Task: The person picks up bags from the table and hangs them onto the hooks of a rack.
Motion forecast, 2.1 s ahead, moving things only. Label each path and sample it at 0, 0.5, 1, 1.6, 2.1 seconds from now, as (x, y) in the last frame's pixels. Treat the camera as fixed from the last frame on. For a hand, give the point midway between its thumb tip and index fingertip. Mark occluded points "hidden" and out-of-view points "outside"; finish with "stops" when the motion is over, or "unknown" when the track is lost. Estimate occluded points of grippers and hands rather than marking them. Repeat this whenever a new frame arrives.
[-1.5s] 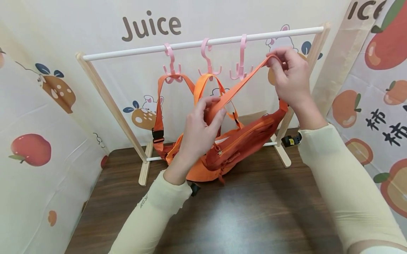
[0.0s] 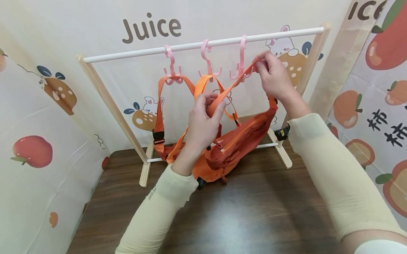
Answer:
left hand: (222, 98) (222, 105) (221, 112) (219, 120) (220, 126)
right hand: (256, 60) (257, 68) (259, 76) (260, 80) (263, 85)

